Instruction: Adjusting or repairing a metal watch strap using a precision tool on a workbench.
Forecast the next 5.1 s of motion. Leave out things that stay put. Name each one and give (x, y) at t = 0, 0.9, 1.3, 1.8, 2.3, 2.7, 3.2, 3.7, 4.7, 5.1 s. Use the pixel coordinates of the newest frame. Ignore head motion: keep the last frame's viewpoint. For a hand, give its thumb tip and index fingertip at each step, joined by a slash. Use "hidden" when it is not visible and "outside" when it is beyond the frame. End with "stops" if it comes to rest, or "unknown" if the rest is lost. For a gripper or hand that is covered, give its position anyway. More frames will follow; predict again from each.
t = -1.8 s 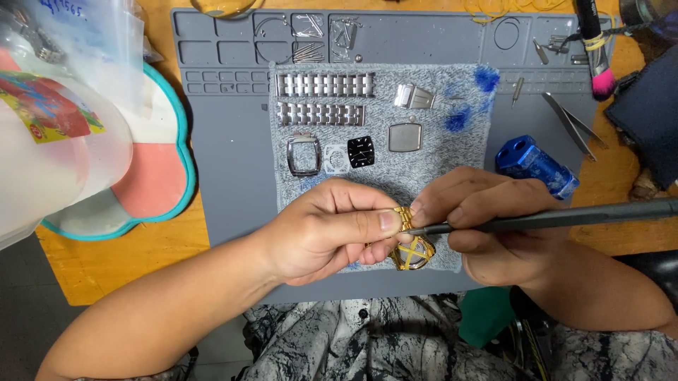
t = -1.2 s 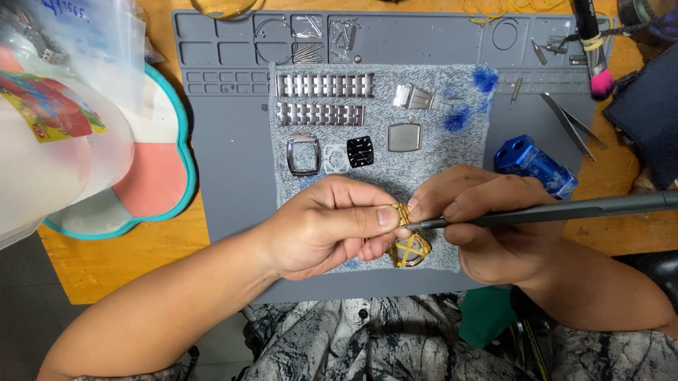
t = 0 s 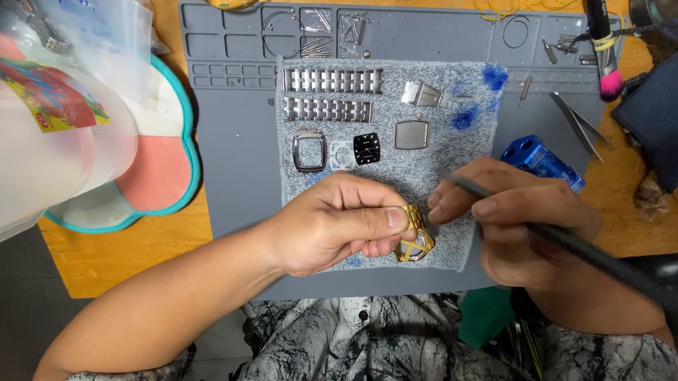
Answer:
gold metal watch: (414, 234) (415, 219) (415, 217) (420, 222) (416, 215) stops
black precision screwdriver: (556, 235) (500, 224) (495, 224) (496, 229) (555, 272) (537, 279) (534, 276) (535, 276) (539, 284) (549, 271)
left hand: (401, 223)/(412, 234) (407, 217)/(415, 245) (409, 219)/(410, 232) (412, 227)/(412, 238) (403, 212)/(410, 225) (400, 206)/(412, 214) (399, 206)/(413, 217) (398, 205)/(411, 215) (404, 209)/(407, 221) (405, 216)/(403, 229)
right hand: (506, 230)/(483, 209) (430, 232)/(444, 205) (427, 229)/(443, 206) (430, 239)/(434, 203) (491, 271)/(477, 245) (469, 277)/(460, 243) (468, 272)/(463, 240) (472, 270)/(462, 241) (466, 265)/(456, 246) (485, 264)/(466, 246)

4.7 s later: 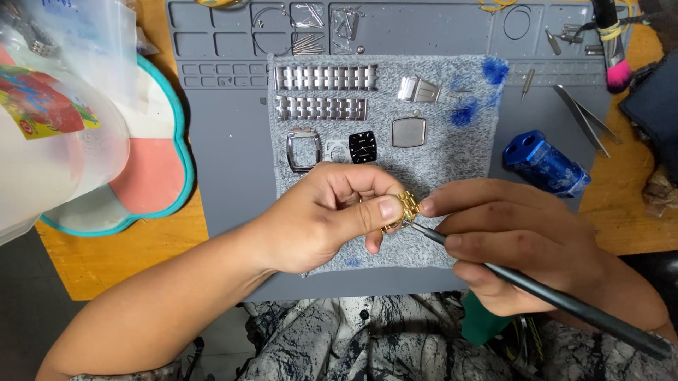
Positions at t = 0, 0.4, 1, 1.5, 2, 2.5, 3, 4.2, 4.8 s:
gold metal watch: (405, 212) (406, 213) (411, 212) (415, 216) (412, 218) (415, 221) (408, 233) (414, 280) (418, 289)
black precision screwdriver: (537, 288) (548, 273) (487, 219) (484, 225) (482, 224) (491, 224) (512, 273) outside (511, 353)
left hand: (398, 209)/(402, 221) (399, 216)/(397, 229) (403, 212)/(405, 228) (404, 217)/(406, 223) (403, 210)/(406, 226) (405, 214)/(408, 226) (400, 248)/(395, 247) (367, 283)/(349, 278) (374, 308)/(404, 303)
right hand: (461, 268)/(452, 247) (482, 266)/(462, 247) (420, 226)/(434, 209) (418, 235)/(430, 215) (416, 233)/(432, 215) (421, 236)/(441, 214) (434, 264)/(452, 258) (476, 376)/(459, 343) (446, 285)/(468, 294)

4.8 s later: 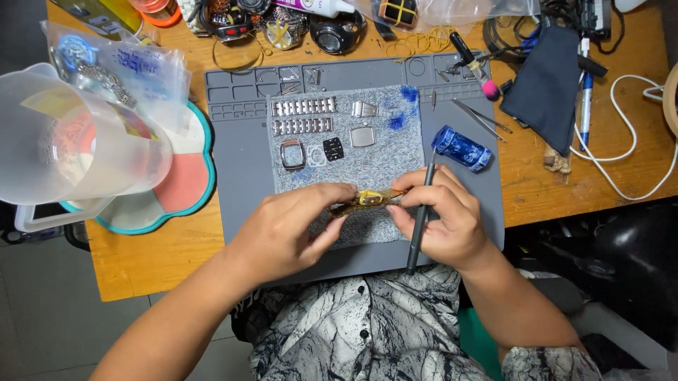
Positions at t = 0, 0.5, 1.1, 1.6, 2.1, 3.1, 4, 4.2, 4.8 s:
gold metal watch: (368, 200) (364, 195) (368, 199) (375, 201) (371, 198) (352, 171) (365, 161) (384, 160) (361, 147)
black precision screwdriver: (422, 212) (405, 207) (429, 214) (471, 162) (506, 119) stops
left hand: (341, 215)/(355, 197) (335, 206)/(349, 197) (330, 219)/(346, 202) (375, 232)/(363, 183) (383, 224)/(382, 184) (331, 154)/(359, 149) (341, 148)/(364, 133) (375, 215)/(380, 147) (359, 180)/(361, 170)
right hand: (390, 204)/(403, 204) (389, 198)/(385, 200) (424, 205)/(409, 202) (519, 116)/(496, 107) (401, 213)/(383, 148) (366, 207)/(368, 198) (377, 184)/(376, 186) (392, 160)/(384, 151) (370, 145)/(374, 124)

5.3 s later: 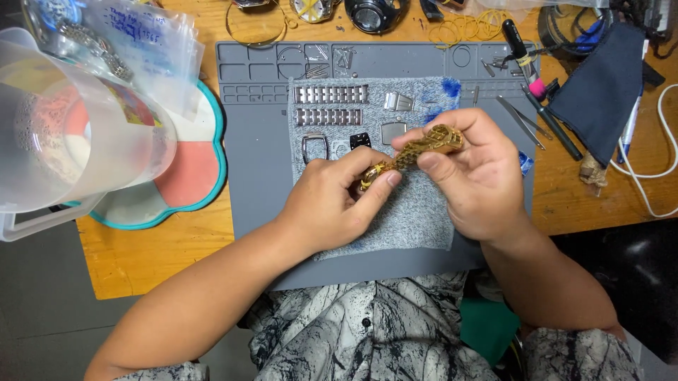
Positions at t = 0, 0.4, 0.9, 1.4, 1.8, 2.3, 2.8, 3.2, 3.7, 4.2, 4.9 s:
gold metal watch: (410, 158) (416, 159) (417, 164) (426, 170) (412, 164) (413, 171) (388, 186) (389, 181) (394, 175) (392, 160) (395, 164)
left hand: (393, 180)/(391, 174) (396, 186)/(391, 179) (400, 193)/(395, 180) (405, 202)/(405, 173) (396, 196)/(396, 182) (396, 186)/(405, 165) (388, 175)/(400, 171) (373, 167)/(400, 165) (402, 200)/(404, 151) (394, 184)/(396, 154) (394, 184)/(393, 159)
right hand: (421, 156)/(430, 132) (433, 166)/(436, 133) (439, 161)/(443, 130) (453, 171)/(463, 140) (430, 154)/(432, 130) (414, 182)/(427, 152) (389, 202)/(393, 192) (394, 209)/(396, 190) (399, 216)/(430, 194) (490, 51)/(487, 39) (484, 20)/(487, 33)

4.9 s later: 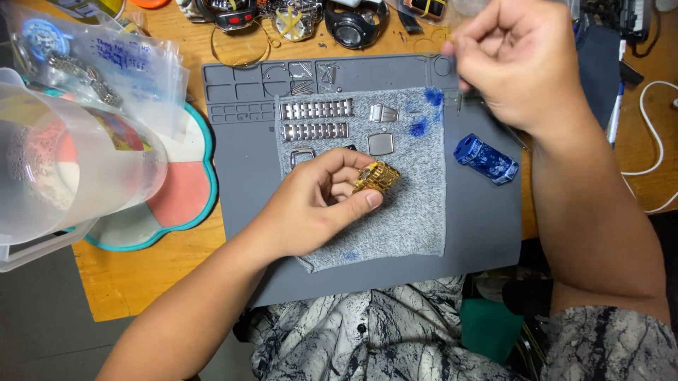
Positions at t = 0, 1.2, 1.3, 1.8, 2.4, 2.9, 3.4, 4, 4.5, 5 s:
gold metal watch: (377, 179) (368, 174) (366, 174) (364, 172) (362, 165) (366, 164) (370, 171) (370, 182) (357, 164) (355, 153)
yellow rubber band: (442, 37) (387, 132) (389, 132) (387, 132) (393, 123) (404, 132) (376, 166) (382, 187) (365, 182) (372, 197)
left hand: (377, 198)/(376, 174) (365, 193)/(376, 160) (363, 193)/(373, 160) (362, 188)/(372, 159) (367, 183)/(360, 144) (367, 180)/(366, 146) (377, 190)/(361, 132) (373, 198)/(377, 163) (359, 174)/(352, 144) (341, 169)/(347, 138)
right hand: (455, 37)/(458, 50) (386, 194)/(381, 156) (391, 190)/(381, 158) (387, 190)/(380, 160) (408, 152)/(400, 108) (414, 128)/(400, 150) (399, 230)/(380, 208) (403, 232)/(385, 213) (415, 252)/(367, 209) (384, 264)/(404, 233)

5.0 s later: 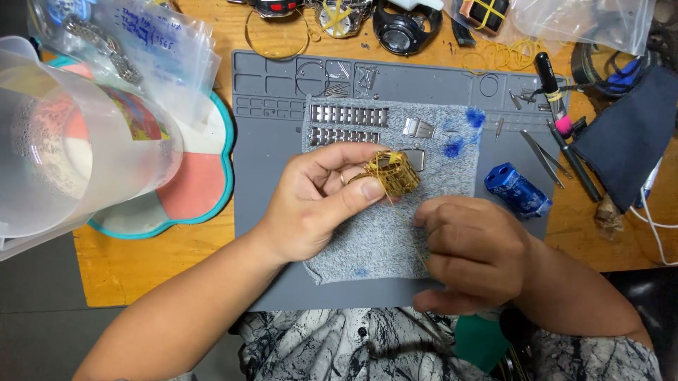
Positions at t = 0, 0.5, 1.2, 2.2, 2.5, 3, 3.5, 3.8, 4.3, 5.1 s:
gold metal watch: (393, 174) (393, 184) (392, 187) (391, 172) (408, 195) (408, 196) (406, 205) (401, 202) (394, 210) (399, 196)
yellow rubber band: (406, 225) (415, 194) (452, 169) (434, 176) (434, 187) (436, 173) (433, 180) (425, 176) (460, 222) (435, 183)
left hand: (375, 190)/(386, 154) (366, 194)/(389, 165) (380, 199)/(388, 159) (382, 188)/(377, 147) (398, 212)/(401, 170) (403, 207)/(409, 172) (401, 215)/(415, 182) (389, 213)/(407, 172) (372, 214)/(408, 183) (387, 201)/(403, 163)
right hand: (413, 304)/(436, 270) (407, 258)/(435, 243) (559, 225)/(449, 127) (519, 207)/(452, 201) (465, 238)/(460, 234) (413, 230)/(434, 224) (427, 221)/(440, 220) (416, 229)/(430, 225) (601, 223)/(549, 248) (545, 193)/(404, 135)

